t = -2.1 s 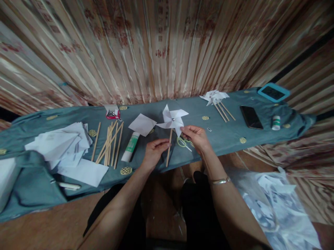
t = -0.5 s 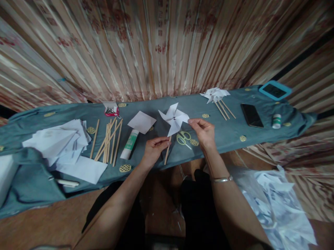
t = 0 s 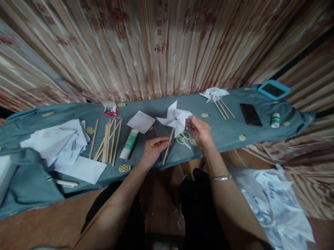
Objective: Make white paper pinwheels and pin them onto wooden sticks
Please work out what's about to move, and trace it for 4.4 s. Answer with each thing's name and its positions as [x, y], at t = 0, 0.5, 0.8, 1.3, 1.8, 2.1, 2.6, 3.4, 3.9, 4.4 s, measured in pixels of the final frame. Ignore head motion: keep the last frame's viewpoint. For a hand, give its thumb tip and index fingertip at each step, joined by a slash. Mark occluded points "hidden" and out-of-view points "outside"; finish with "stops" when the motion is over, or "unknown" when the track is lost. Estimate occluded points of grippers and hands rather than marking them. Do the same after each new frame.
white paper pinwheel on a wooden stick: [175, 122] [180, 126] [180, 126] [181, 127] [180, 126] [179, 126] [177, 125] [176, 125] [175, 124] [172, 126]
right hand: [192, 117]/[186, 121] [201, 112]/[177, 119] [193, 116]/[179, 120] [183, 124]/[181, 122] [180, 125]/[182, 119] [180, 125]/[181, 120] [197, 115]/[189, 116] [185, 124]/[185, 124] [179, 127]/[179, 126] [177, 128]/[177, 127]

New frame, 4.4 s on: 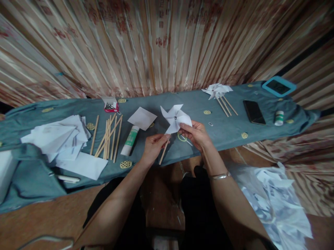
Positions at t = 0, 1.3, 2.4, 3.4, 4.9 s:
white paper pinwheel on a wooden stick: [174, 122] [180, 127] [178, 128] [179, 127] [172, 120]
right hand: [179, 125]/[179, 124] [184, 122]/[185, 119] [186, 124]/[183, 121] [185, 123]/[184, 118] [180, 123]/[179, 128]

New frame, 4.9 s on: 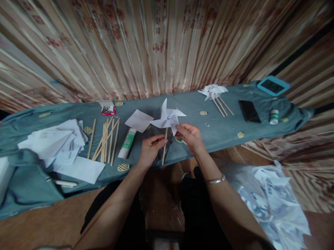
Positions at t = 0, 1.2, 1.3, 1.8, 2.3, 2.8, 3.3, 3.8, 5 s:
white paper pinwheel on a wooden stick: [168, 122] [155, 115] [156, 113] [159, 117] [169, 123] [166, 121] stops
left hand: [169, 140]/[167, 137] [160, 133]/[158, 129] [159, 133]/[158, 130] [160, 138]/[159, 136] [166, 144]/[164, 142] stops
right hand: [175, 125]/[175, 130] [155, 147]/[159, 149] [154, 145]/[158, 149] [182, 119]/[182, 125] [180, 116]/[180, 120] [176, 119]/[175, 122] [173, 119]/[173, 122] [170, 121]/[171, 122] [167, 123]/[165, 125]

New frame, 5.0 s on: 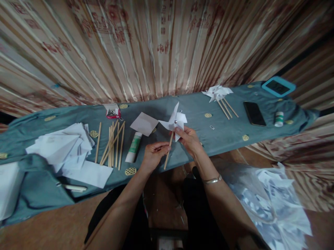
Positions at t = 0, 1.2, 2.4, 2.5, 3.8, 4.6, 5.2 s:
white paper pinwheel on a wooden stick: [174, 126] [173, 126] [170, 123] [170, 123] [172, 123] [177, 127] [183, 131]
left hand: [173, 148]/[171, 144] [172, 147]/[171, 144] [172, 145]/[170, 142] [172, 145]/[170, 142] [173, 145]/[172, 142] [177, 148]/[175, 145] [180, 152]/[178, 149]
right hand: [175, 128]/[172, 130] [187, 123]/[187, 126] [178, 130]/[179, 136] [177, 130]/[179, 137] [170, 135]/[175, 141] [200, 123]/[197, 127] [198, 123]/[197, 127]

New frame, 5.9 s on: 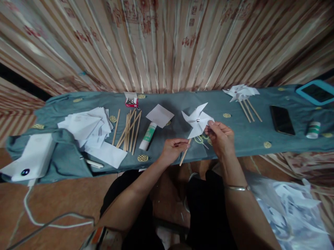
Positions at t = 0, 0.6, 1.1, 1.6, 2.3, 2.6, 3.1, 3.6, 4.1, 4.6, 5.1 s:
white paper pinwheel on a wooden stick: [197, 124] [194, 122] [195, 123] [194, 122] [196, 122] [199, 123] [203, 129] [203, 128] [202, 127] [200, 124] [199, 122]
left hand: [192, 146]/[190, 143] [190, 145]/[188, 142] [191, 145]/[189, 141] [191, 145]/[190, 141] [192, 144]/[191, 140] [194, 147]/[191, 142] [197, 152]/[194, 148] [196, 150]/[194, 147] [196, 148]/[193, 145] [196, 147]/[193, 143] [194, 145]/[191, 141]
right hand: [209, 122]/[209, 126] [205, 121]/[206, 126] [204, 122]/[204, 123] [203, 122]/[202, 124] [204, 122]/[202, 123] [221, 116]/[208, 118] [217, 118]/[210, 120] [215, 118]/[211, 120] [213, 119]/[209, 121] [211, 120]/[208, 121] [207, 123]/[204, 126]

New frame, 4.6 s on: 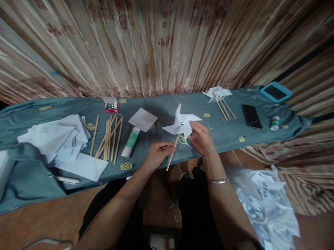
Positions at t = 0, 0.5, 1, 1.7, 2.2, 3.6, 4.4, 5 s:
white paper pinwheel on a wooden stick: [181, 127] [180, 125] [180, 125] [177, 123] [175, 123] [171, 119] [172, 120] [168, 115]
left hand: [179, 149]/[176, 146] [177, 148]/[174, 144] [177, 148]/[175, 144] [176, 146]/[174, 142] [175, 145]/[173, 142] [173, 141]/[170, 139] [173, 141]/[171, 139] [171, 137]/[169, 135]
right hand: [190, 122]/[188, 123] [186, 125]/[185, 129] [185, 126]/[186, 131] [182, 126]/[182, 132] [190, 122]/[187, 124] [177, 128]/[177, 133] [171, 131]/[173, 138] [171, 134]/[173, 140]

